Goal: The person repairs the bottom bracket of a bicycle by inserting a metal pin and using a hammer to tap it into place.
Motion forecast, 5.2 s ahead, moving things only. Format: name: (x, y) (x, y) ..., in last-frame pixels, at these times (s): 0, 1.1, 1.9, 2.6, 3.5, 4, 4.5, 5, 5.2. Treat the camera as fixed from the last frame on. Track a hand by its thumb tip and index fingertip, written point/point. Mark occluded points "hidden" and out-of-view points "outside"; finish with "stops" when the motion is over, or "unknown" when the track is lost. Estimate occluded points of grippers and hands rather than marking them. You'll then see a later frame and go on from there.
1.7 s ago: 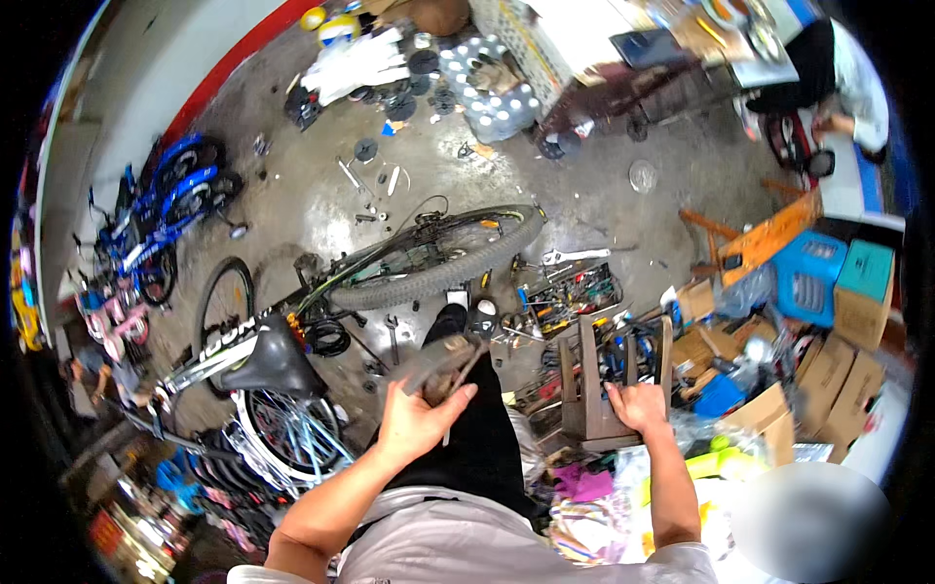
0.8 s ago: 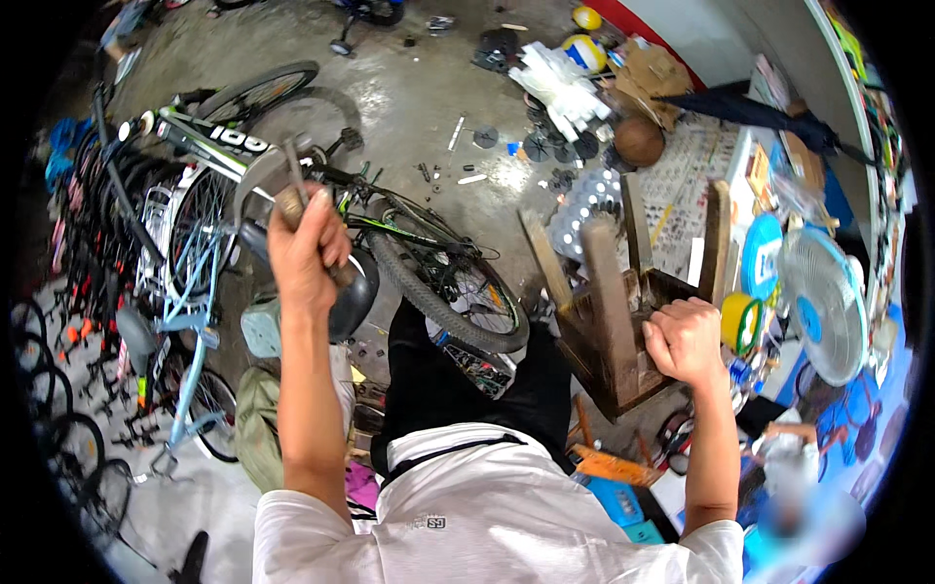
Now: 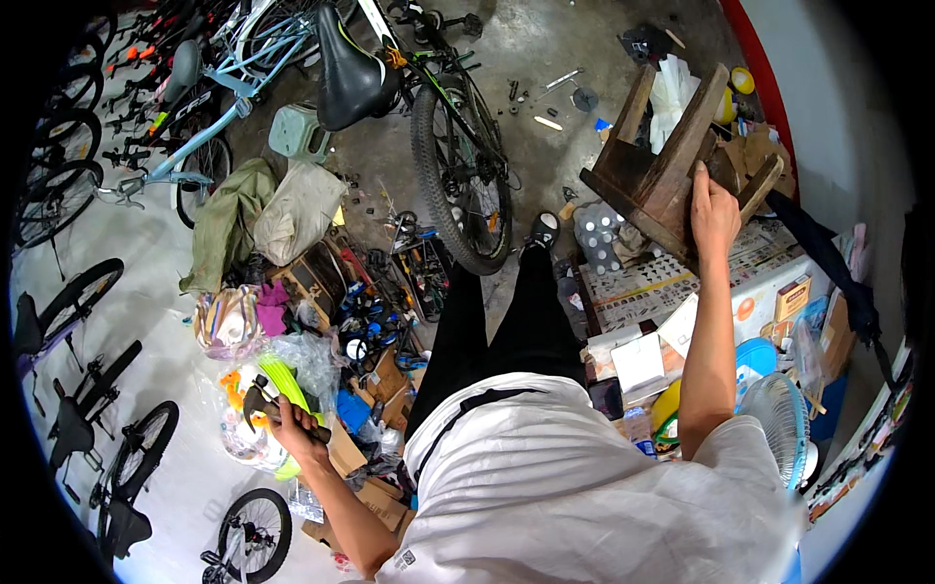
claw hammer with wooden handle: (278, 413) (373, 364) (446, 265) (552, 127) (558, 106) (559, 97) (560, 94) (587, 95) (586, 78)
small wooden stool: (672, 175) (692, 84) (726, 86) outside hidden hidden (591, 55) (593, 45) (589, 39)
left hand: (279, 398)/(282, 408) (388, 356)/(383, 358) (468, 262)/(450, 255) (563, 126)/(553, 140) (565, 98)/(557, 112) (567, 93)/(563, 104) (563, 83)/(565, 96) (587, 86)/(589, 95) (586, 70)/(587, 82)
right hand: (699, 165)/(698, 185) (715, 77)/(725, 106) (726, 80)/(747, 100) outside (627, 17)/(632, 15) (593, 50)/(601, 43) (605, 63)/(611, 50) (599, 55)/(610, 42) (596, 53)/(608, 39)

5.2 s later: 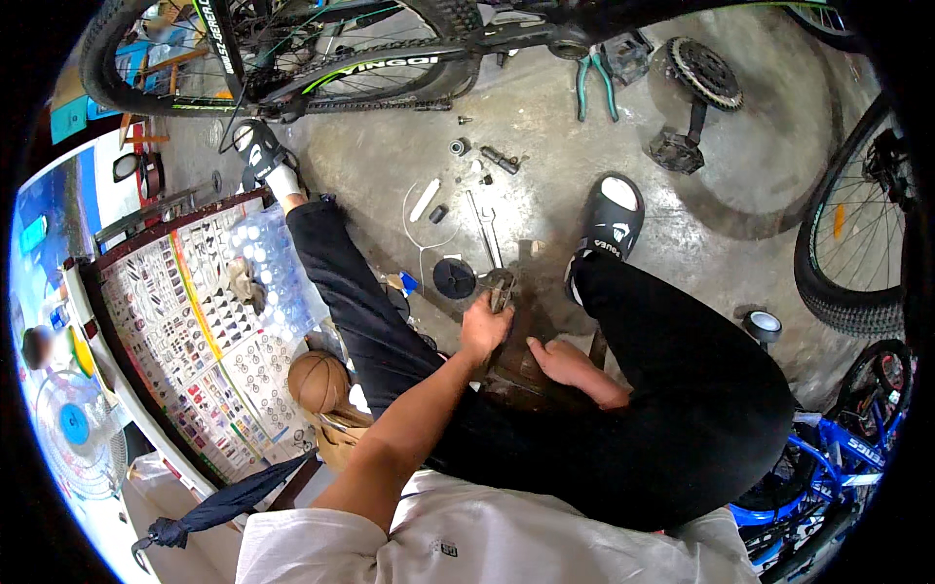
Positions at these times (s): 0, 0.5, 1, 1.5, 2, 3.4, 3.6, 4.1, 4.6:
claw hammer with wooden handle: (498, 296) (502, 302) (494, 350) (491, 247) (512, 212) (386, 193) (392, 195) (402, 186) (388, 197)
long metal pin: hidden hidden hidden hidden hidden (526, 206) (524, 209) (519, 218) (514, 227)
small wooden stool: (538, 358) (528, 349) (509, 393) (525, 381) stops
left hand: (509, 305)/(495, 293) (521, 316)/(495, 307) (508, 362)/(483, 353) (501, 260)/(484, 252) (515, 223)/(503, 209) (381, 200)/(372, 196) (379, 205)/(376, 203) (391, 204)/(392, 201) (376, 208)/(373, 206)
right hand: (531, 339)/(551, 367) (567, 349)/(576, 367) (607, 392)/(610, 403) (615, 356)/(614, 359) (648, 180)/(643, 178) (562, 178)/(563, 183) (574, 174)/(574, 184) (582, 180)/(600, 171) (489, 206)/(499, 201)

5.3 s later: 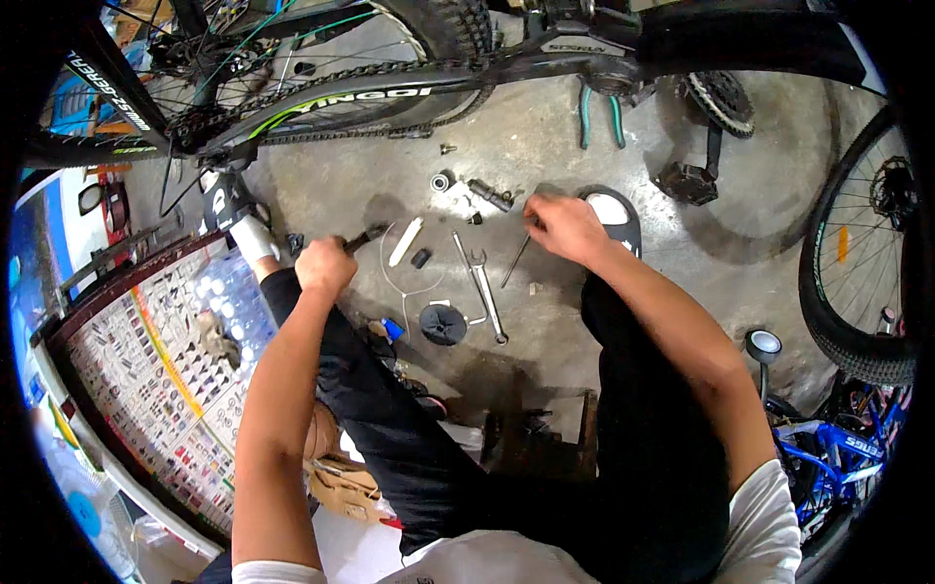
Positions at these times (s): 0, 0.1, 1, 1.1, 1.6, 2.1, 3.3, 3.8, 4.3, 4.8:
long metal pin: (517, 258) (512, 265) (674, 194) (684, 204) (672, 176) (584, 158) (675, 168) (794, 161) (745, 143) (731, 105)
left hand: (341, 259)/(340, 251) (339, 252)/(337, 248) (351, 266)/(345, 262) (352, 267)/(344, 263) (352, 269)/(342, 264) (346, 266)/(337, 262) (347, 257)/(342, 255) (356, 261)/(355, 260) (362, 254)/(359, 254) (357, 255)/(354, 250)
right hand: (528, 228)/(532, 219) (529, 251)/(522, 244) (674, 195)/(670, 190) (684, 207)/(682, 198) (668, 169)/(674, 153) (600, 180)/(587, 164) (643, 142)/(653, 134) (767, 174)/(755, 166) (694, 127)/(692, 126) (682, 92)/(687, 90)

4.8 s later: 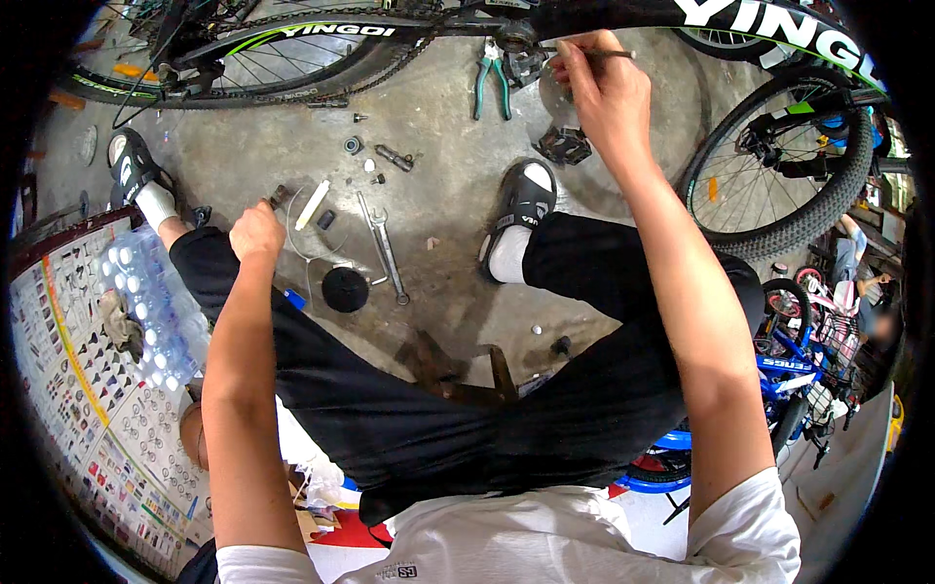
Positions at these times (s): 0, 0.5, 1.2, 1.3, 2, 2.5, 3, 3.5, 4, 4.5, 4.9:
claw hammer with wooden handle: (273, 201) (274, 203) (276, 199) (280, 200) (420, 41) (385, 122) (447, 25) outside (607, 19) (606, 13) outside
long metal pin: (602, 54) (570, 35) (565, 28) (565, 27) (561, 20) (549, 21) (545, 20) (542, 19) (535, 17) (532, 14) (541, 13)
left hand: (266, 219)/(262, 217) (265, 218)/(261, 216) (290, 236)/(262, 206) (301, 235)/(269, 205) (444, 94)/(398, 65) (404, 180)/(374, 170) (410, 109)/(385, 57) (595, 44)/outside (600, 73)/(578, 10) (608, 79)/(585, 1) (599, 56)/outside
right hand: (567, 47)/(571, 49) (540, 42)/(555, 41) (537, 26)/(554, 23) (535, 25)/(551, 21) (532, 29)/(540, 25) (522, 34)/(531, 25) (460, 41)/(463, 27) (522, 33)/(536, 31) (518, 32)/(530, 27) (520, 36)/(533, 26) (526, 36)/(538, 24)

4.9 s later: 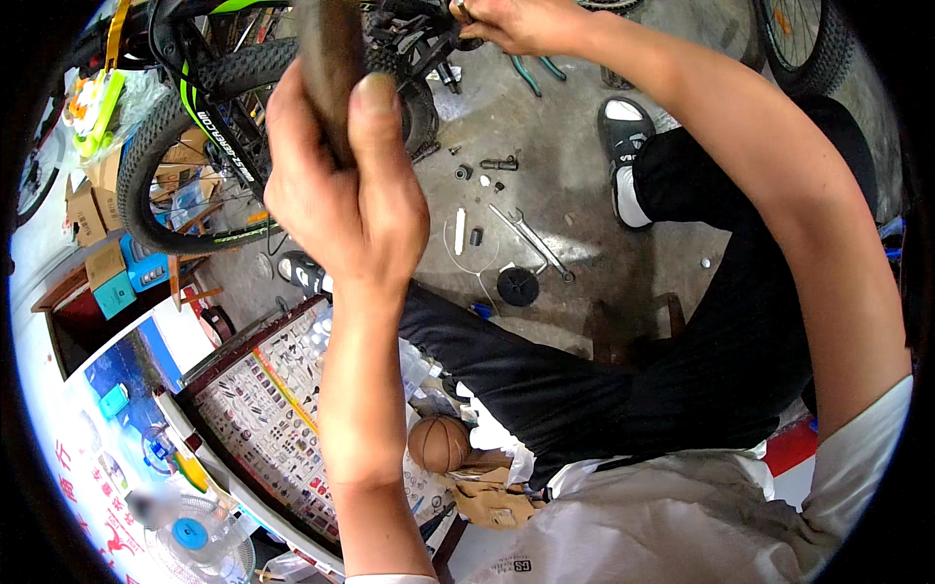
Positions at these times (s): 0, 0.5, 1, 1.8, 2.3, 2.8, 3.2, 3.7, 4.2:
claw hammer with wooden handle: (332, 61) (303, 63) (429, 132) (319, 101) (296, 89) (332, 124) (430, 162) (451, 186) (399, 107)
long metal pin: (459, 10) (458, 12) (474, 19) (464, 17) (457, 17) (523, 4) (505, 8) (487, 28) hidden
left hand: (391, 86)/(350, 69) (384, 87)/(356, 69) (409, 177)/(418, 181) (371, 89)/(359, 114) (385, 86)/(368, 108) (374, 161)/(368, 176) (454, 197)/(449, 213) (476, 216)/(463, 229) (433, 129)/(406, 134)
right hand: (467, 34)/(468, 17) (463, 34)/(458, 16) (470, 39)/(475, 26) (460, 35)/(473, 19) (465, 34)/(474, 21) (514, 28)/(525, 19) (488, 30)/(498, 19) (479, 42)/(482, 26) (471, 40)/(467, 25)

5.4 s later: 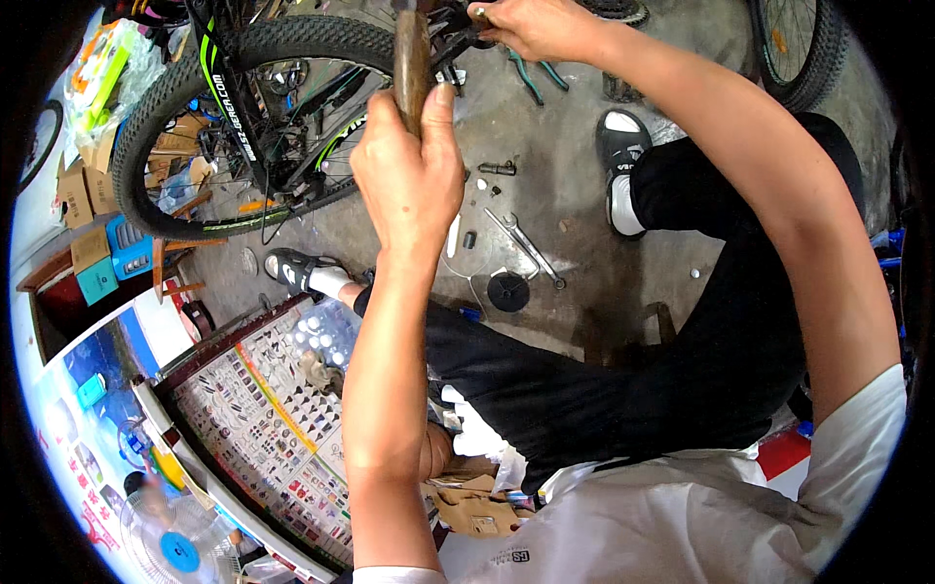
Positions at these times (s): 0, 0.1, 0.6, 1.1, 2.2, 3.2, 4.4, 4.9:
claw hammer with wooden handle: (412, 61) (374, 56) (346, 43) (370, 104) (529, 227) (522, 231) stops
long metal pin: (479, 15) (480, 15) (487, 8) (533, 10) (519, 100) (513, 87) (529, 70) (526, 73)
left hand: (441, 88)/(412, 114) (414, 67)/(389, 95) (394, 66)/(383, 99) (404, 141)/(393, 162) (546, 248)/(540, 269) (539, 248)/(534, 267) stops
right hand: (490, 37)/(487, 21) (492, 37)/(490, 20) (485, 28)/(469, 7) (524, 31)/(530, 21) (514, 104)/(507, 97) (497, 88)/(496, 80) (519, 77)/(516, 66) (517, 78)/(516, 67)

